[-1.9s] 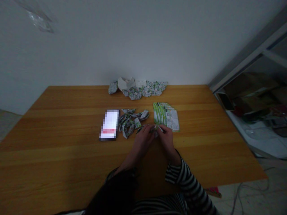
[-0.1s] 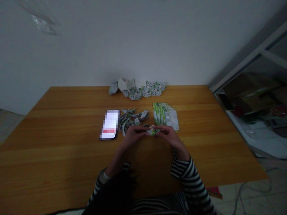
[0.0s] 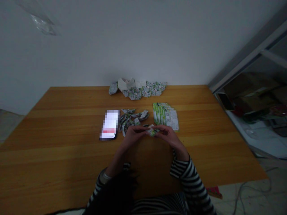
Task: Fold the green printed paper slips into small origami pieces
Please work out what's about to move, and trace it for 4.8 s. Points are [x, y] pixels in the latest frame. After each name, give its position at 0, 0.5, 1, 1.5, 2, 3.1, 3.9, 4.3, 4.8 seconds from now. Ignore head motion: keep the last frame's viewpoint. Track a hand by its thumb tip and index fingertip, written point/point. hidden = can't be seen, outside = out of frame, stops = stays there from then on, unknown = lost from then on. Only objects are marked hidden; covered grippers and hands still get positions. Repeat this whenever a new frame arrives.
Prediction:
folded green and white paper slip: [152, 131] [151, 130] [153, 130] [152, 129] [151, 129] [151, 132] [153, 126] [146, 130] [150, 130]
left hand: [149, 133]/[149, 129] [148, 129]/[148, 129] [152, 136]/[152, 130] [148, 131]/[149, 130] [148, 128]/[148, 128] [150, 129]/[150, 128] [146, 126]/[149, 125] [144, 125]/[146, 123] [148, 128]/[149, 123]
right hand: [155, 135]/[152, 128] [154, 132]/[152, 128] [156, 132]/[154, 130] [153, 134]/[152, 130] [153, 126]/[153, 127] [153, 129]/[155, 125] [156, 127]/[157, 125] [154, 131]/[156, 119] [153, 131]/[152, 130]

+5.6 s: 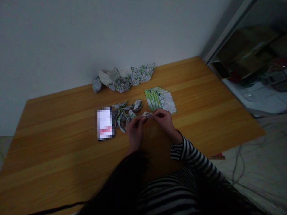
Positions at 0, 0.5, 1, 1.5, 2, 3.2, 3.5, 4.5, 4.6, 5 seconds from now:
left hand: [144, 118]/[145, 119] [147, 118]/[145, 116] [149, 120]/[148, 111] [150, 119]/[154, 121] unknown
right hand: [149, 115]/[153, 118] [151, 114]/[154, 110] [149, 115]/[148, 115] [149, 114]/[145, 114] [148, 120]/[143, 114] [146, 116]/[144, 119] [147, 116]/[147, 121] [151, 114]/[150, 114] [150, 116]/[151, 115] [151, 115]/[152, 116]

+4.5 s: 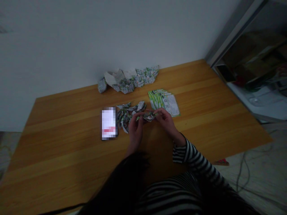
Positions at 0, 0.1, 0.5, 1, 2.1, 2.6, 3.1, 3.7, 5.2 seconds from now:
folded green and white paper slip: [149, 116] [150, 118] [150, 118] [151, 125] [149, 122] [147, 121] [145, 119] [147, 118] [143, 119]
left hand: [144, 117]/[145, 115] [147, 119]/[146, 116] [148, 121]/[143, 122] [149, 126]/[148, 126] [144, 117]/[145, 114] [148, 118]/[150, 121] [142, 115]/[146, 119] [144, 116]/[147, 120] [134, 115]/[141, 116]
right hand: [155, 115]/[154, 115] [154, 117]/[155, 117] [155, 117]/[156, 118] [153, 126]/[151, 121] [148, 124]/[151, 125] [149, 123]/[148, 125] [147, 123]/[150, 121] [147, 122]/[149, 124] [148, 123]/[148, 117]

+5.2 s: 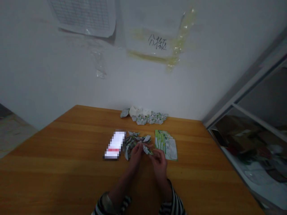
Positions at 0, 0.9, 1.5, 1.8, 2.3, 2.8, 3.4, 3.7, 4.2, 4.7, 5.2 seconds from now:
folded green and white paper slip: [147, 150] [155, 156] [154, 157] [155, 159] [154, 159] [146, 146] stops
left hand: [143, 143]/[147, 146] [152, 156]/[155, 152] [151, 154]/[153, 155] [151, 155]/[153, 158] [150, 157]/[153, 159] [142, 150]/[145, 143] [153, 157]/[156, 155] [155, 161]/[157, 158] [154, 164]/[155, 161] [156, 164]/[155, 162] [155, 162]/[153, 162]
right hand: [150, 155]/[152, 150] [159, 156]/[158, 153] [155, 156]/[154, 156] [158, 156]/[155, 159] [156, 157]/[154, 160] [158, 154]/[159, 149] [161, 156]/[159, 156] [162, 158]/[157, 158] [163, 163]/[157, 160] [160, 163]/[156, 161] [160, 163]/[156, 162]

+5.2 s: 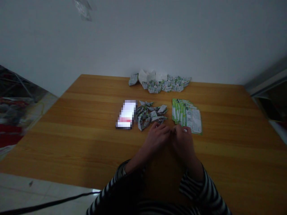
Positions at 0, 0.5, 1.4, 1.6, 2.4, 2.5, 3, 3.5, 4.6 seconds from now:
green printed paper slip: [193, 121] [193, 121] [192, 117] [193, 118] [174, 129] [175, 129] [174, 129] [174, 128] [171, 137]
left hand: [170, 134]/[169, 134] [166, 127]/[167, 126] [167, 127]/[168, 126] [168, 128]/[170, 126] [160, 119]/[175, 127] [164, 122]/[175, 127] [174, 128]/[176, 125] [173, 127]/[176, 126] [169, 127]/[166, 132]
right hand: [177, 136]/[172, 134] [180, 129]/[182, 129] [186, 129]/[187, 120] [196, 127]/[191, 119] [182, 126]/[183, 131] [183, 126]/[184, 132] [184, 127]/[188, 136] [185, 127]/[188, 136] [176, 131]/[175, 135]

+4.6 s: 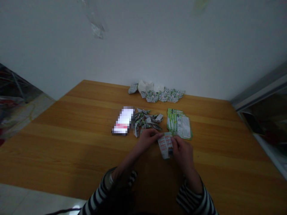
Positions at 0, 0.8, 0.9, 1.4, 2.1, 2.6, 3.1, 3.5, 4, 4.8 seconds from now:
green printed paper slip: [166, 145] [167, 137] [165, 134] [170, 128] [167, 131] [169, 133] [168, 132] [166, 132] [171, 144] [172, 144]
left hand: [164, 134]/[161, 140] [164, 133]/[163, 140] [163, 131]/[162, 138] [166, 137]/[166, 127] [161, 134]/[162, 134] [164, 132]/[160, 135] [162, 131]/[157, 135] [160, 130]/[156, 134] [171, 140]/[161, 133] [170, 141]/[162, 139]
right hand: [171, 139]/[170, 143] [176, 135]/[172, 135] [175, 136]/[174, 127] [175, 137]/[175, 140] [172, 139]/[171, 139] [171, 137]/[174, 145] [171, 136]/[173, 145] [169, 137]/[169, 143] [171, 138]/[170, 143] [174, 139]/[172, 144]

